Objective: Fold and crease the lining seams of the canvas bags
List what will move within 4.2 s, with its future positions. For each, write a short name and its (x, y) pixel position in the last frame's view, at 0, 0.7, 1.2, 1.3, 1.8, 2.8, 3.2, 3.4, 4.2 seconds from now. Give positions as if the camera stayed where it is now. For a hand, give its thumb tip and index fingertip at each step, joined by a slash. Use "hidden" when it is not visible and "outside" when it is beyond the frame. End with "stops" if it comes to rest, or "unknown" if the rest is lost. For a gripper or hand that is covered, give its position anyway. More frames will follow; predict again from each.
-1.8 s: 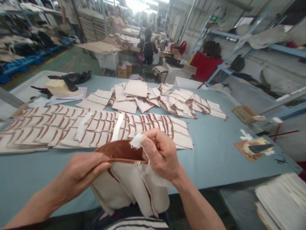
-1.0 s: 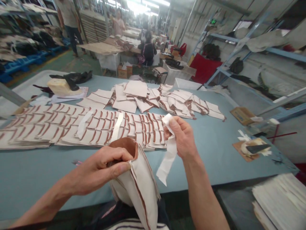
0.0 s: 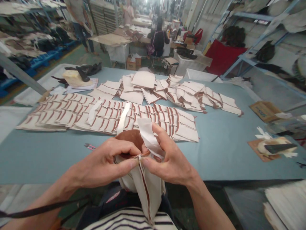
cream canvas bag with brown lining: (142, 177) (138, 179) (137, 179) (137, 178) (136, 173) (136, 171) (138, 177) (139, 178) (141, 185)
white satin ribbon strip: (150, 137) (146, 140) (144, 139) (144, 139) (146, 139) (145, 137) (143, 139) (144, 140) (147, 150)
left hand: (136, 158)/(138, 167) (132, 160)/(133, 171) (131, 160)/(129, 170) (131, 158)/(128, 169) (132, 156)/(129, 164) (129, 153)/(132, 161) (126, 159)/(137, 163) (126, 159)/(136, 163) (136, 166)/(127, 181)
right hand: (139, 160)/(143, 125) (140, 156)/(137, 128) (139, 155)/(135, 130) (140, 153)/(135, 129) (137, 151)/(139, 133) (137, 154)/(137, 129) (137, 156)/(133, 135) (138, 157)/(135, 135) (139, 167)/(139, 139)

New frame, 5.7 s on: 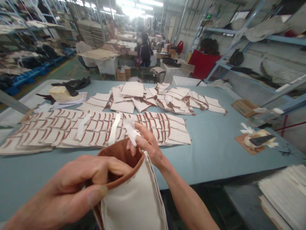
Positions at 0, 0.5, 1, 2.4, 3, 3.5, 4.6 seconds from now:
cream canvas bag with brown lining: (130, 192) (149, 178) (145, 185) (138, 196) (137, 205) (131, 202) (118, 173)
white satin ribbon strip: (131, 131) (140, 118) hidden (135, 149) (139, 148) (134, 154) (132, 156)
right hand: (133, 136)/(127, 126) (137, 129)/(136, 115) unknown

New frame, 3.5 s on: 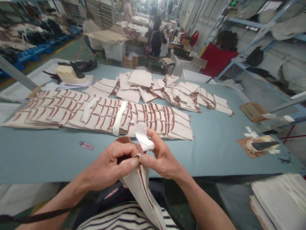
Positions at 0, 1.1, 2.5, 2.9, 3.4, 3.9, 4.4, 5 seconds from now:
cream canvas bag with brown lining: (140, 180) (127, 153) (127, 143) (116, 144) (125, 148) (126, 157) (131, 165) (130, 152)
white satin ribbon strip: (144, 137) (141, 140) (141, 138) (138, 139) (135, 143) (140, 167) (141, 173) (138, 148)
left hand: (140, 158)/(129, 170) (133, 137)/(122, 153) (128, 138)/(130, 146) (127, 140)/(130, 148) (125, 144)/(128, 151) (128, 149)/(124, 161) (126, 151)/(120, 157) (125, 141)/(124, 150)
right hand: (136, 159)/(137, 131) (137, 139)/(140, 146) (134, 134)/(138, 140) (132, 139)/(140, 146) (128, 144)/(144, 150) (123, 154)/(139, 153) (129, 145)/(141, 155) (135, 152)/(139, 148)

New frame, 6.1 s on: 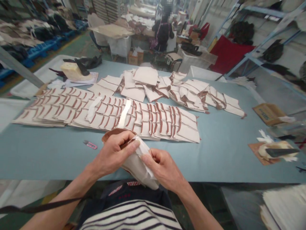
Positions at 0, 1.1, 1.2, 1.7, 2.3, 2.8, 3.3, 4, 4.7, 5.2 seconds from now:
cream canvas bag with brown lining: (134, 163) (134, 184) (134, 184) (136, 189) (136, 187) (135, 183) (131, 180) (137, 177) (137, 176) (139, 170)
white satin ribbon strip: (145, 157) (149, 196) (149, 197) (148, 203) (147, 200) (143, 197) (140, 193) (141, 189) (151, 184) (159, 178)
left hand: (138, 142)/(132, 150) (134, 169)/(122, 175) (134, 171)/(124, 176) (133, 170)/(124, 174) (136, 152)/(109, 166) (138, 151)/(115, 164) (133, 153)/(109, 161) (130, 152)/(121, 165) (135, 155)/(129, 169) (147, 142)/(135, 158)
right hand: (140, 156)/(149, 166) (136, 144)/(142, 154) (135, 143)/(141, 154) (127, 162)/(144, 159) (130, 161)/(145, 162) (138, 161)/(147, 162) (135, 155)/(141, 159) (130, 149)/(148, 163) (144, 152)/(148, 161) (136, 138)/(140, 151)

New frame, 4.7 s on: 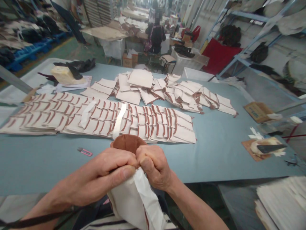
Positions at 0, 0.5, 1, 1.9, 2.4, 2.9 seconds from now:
cream canvas bag with brown lining: (134, 188) (135, 183) (136, 178) (133, 176) (130, 189) (141, 203)
white satin ribbon strip: (148, 197) (156, 190) (153, 182) (138, 195) (145, 216) (155, 187)
left hand: (131, 166)/(125, 181) (143, 154)/(131, 170) (126, 146)/(121, 161) (126, 161)/(111, 183) (127, 191)/(107, 213) (136, 156)/(123, 170)
right hand: (140, 163)/(145, 171) (132, 149)/(137, 159) (136, 143)/(144, 149) (132, 158)/(148, 169) (131, 182)/(143, 180) (144, 139)/(139, 152)

